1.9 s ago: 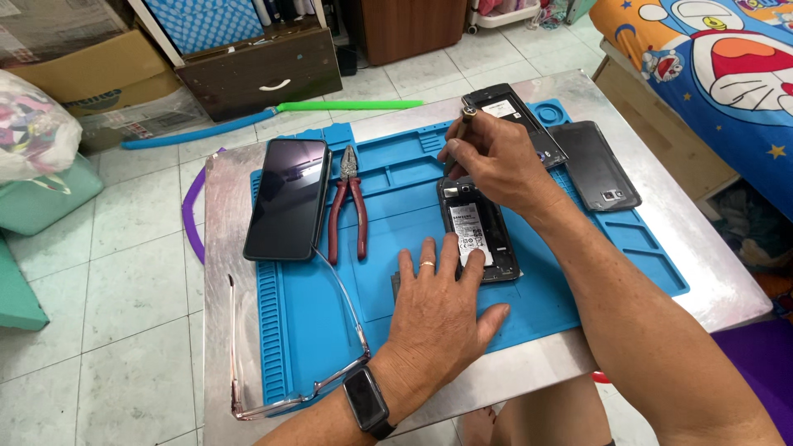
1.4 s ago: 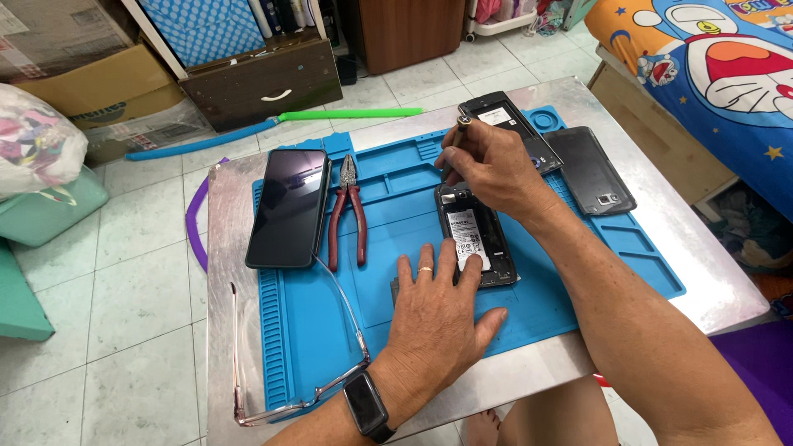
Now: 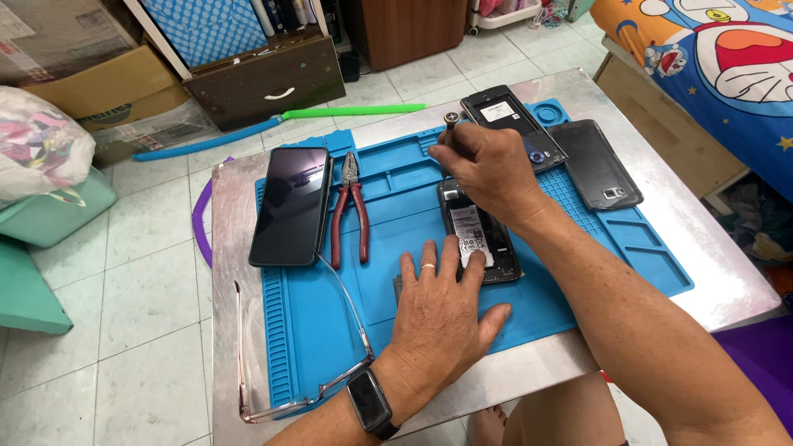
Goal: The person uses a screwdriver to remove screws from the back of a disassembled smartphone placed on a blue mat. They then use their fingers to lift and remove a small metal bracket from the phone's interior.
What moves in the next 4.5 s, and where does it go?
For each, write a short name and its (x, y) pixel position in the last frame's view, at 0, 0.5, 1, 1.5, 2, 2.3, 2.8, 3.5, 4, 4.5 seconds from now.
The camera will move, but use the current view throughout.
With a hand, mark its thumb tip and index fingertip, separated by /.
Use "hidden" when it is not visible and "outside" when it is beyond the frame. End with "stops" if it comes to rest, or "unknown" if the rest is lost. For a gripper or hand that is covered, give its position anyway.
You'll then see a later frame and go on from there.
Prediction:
small precision screwdriver: (449, 141) (447, 144) (450, 142) (450, 142) (444, 146) (431, 149) (447, 144) (447, 146) (436, 147) (439, 146)
right hand: (432, 148)/(447, 155) (430, 152)/(450, 162) (435, 155)/(442, 159) (435, 156)/(442, 159) (433, 150)/(444, 164) (413, 157)/(440, 176) (443, 152)/(443, 172) (437, 162)/(433, 169) (423, 154)/(434, 171) (434, 156)/(428, 157)

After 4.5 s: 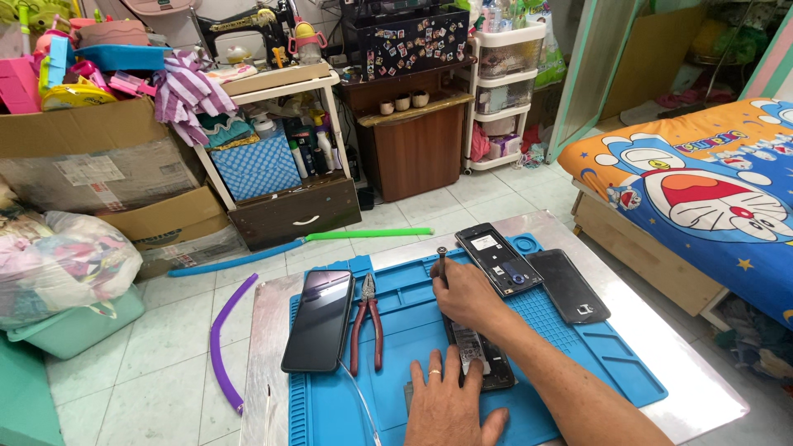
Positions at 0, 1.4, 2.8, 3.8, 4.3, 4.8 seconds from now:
right hand: (438, 277)/(434, 278) (441, 276)/(435, 277) (427, 270)/(443, 295) (443, 282)/(441, 283) (431, 278)/(433, 281) (431, 271)/(432, 262)

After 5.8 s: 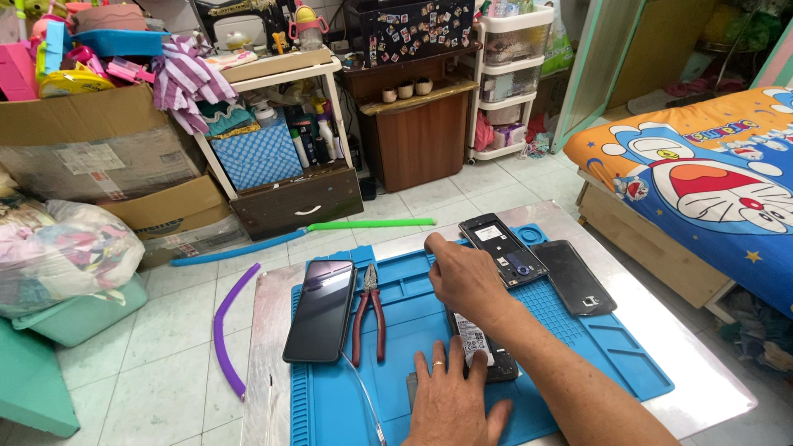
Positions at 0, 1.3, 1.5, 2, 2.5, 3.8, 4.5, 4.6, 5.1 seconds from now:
right hand: (438, 262)/(436, 255) (453, 264)/(435, 242) (455, 255)/(443, 248) (446, 265)/(427, 244) (433, 263)/(443, 244) (449, 264)/(427, 231) (440, 258)/(435, 229) (441, 261)/(441, 232) (449, 261)/(436, 238)

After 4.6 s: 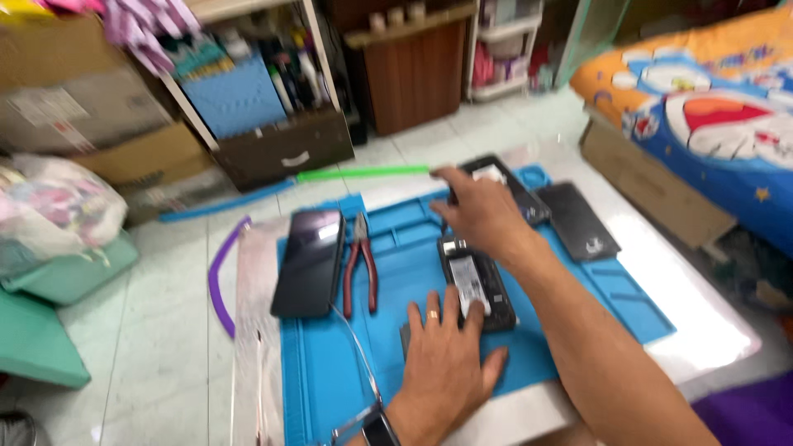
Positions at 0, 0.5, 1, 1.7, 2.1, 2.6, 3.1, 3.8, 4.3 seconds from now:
left hand: (504, 354)/(476, 303) (503, 350)/(475, 301) (502, 352)/(475, 304) (502, 351)/(475, 304) (503, 352)/(475, 304) (501, 353)/(477, 305) (501, 351)/(476, 305) (499, 350)/(474, 305) (506, 328)/(469, 300)
right hand: (434, 206)/(434, 174) (442, 206)/(428, 181) (437, 207)/(424, 173) (440, 208)/(419, 181) (442, 206)/(425, 160) (433, 207)/(423, 171) (435, 215)/(406, 181) (434, 205)/(421, 174) (435, 198)/(418, 169)

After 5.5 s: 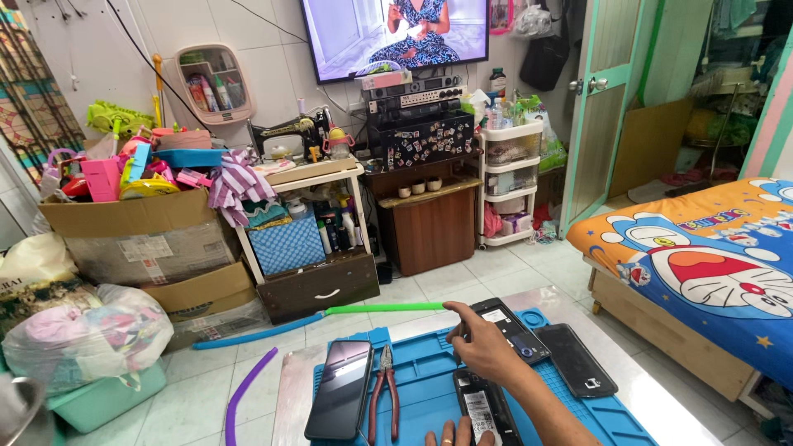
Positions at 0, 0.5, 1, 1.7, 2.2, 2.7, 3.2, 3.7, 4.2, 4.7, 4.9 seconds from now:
small precision screwdriver: (460, 337) (456, 332) (452, 344) (455, 348) (462, 338) (457, 342) (457, 345) (451, 353) (458, 341) stops
right hand: (458, 339)/(443, 305) (457, 336)/(441, 300) (438, 346)/(432, 312) (446, 339)/(433, 312) (456, 336)/(455, 321) (456, 341)/(442, 321) (453, 339)/(440, 323) (443, 343)/(431, 326) (452, 338)/(441, 320) stops

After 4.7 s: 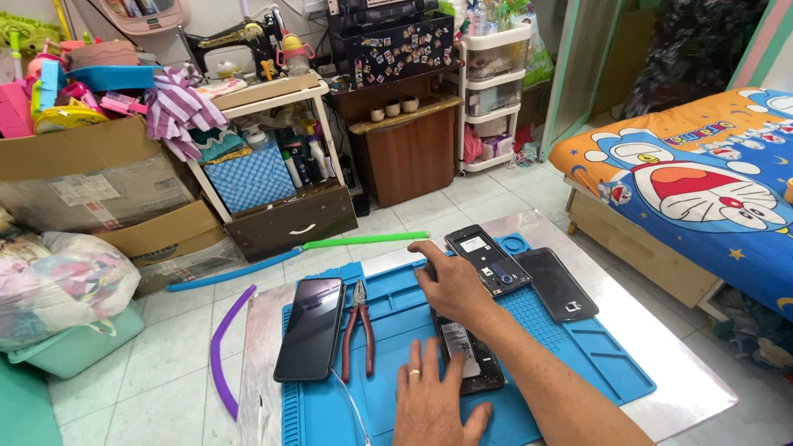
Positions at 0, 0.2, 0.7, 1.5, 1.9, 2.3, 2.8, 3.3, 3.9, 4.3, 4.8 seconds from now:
left hand: (491, 407)/(459, 356) (497, 395)/(449, 339) (486, 404)/(456, 366) stops

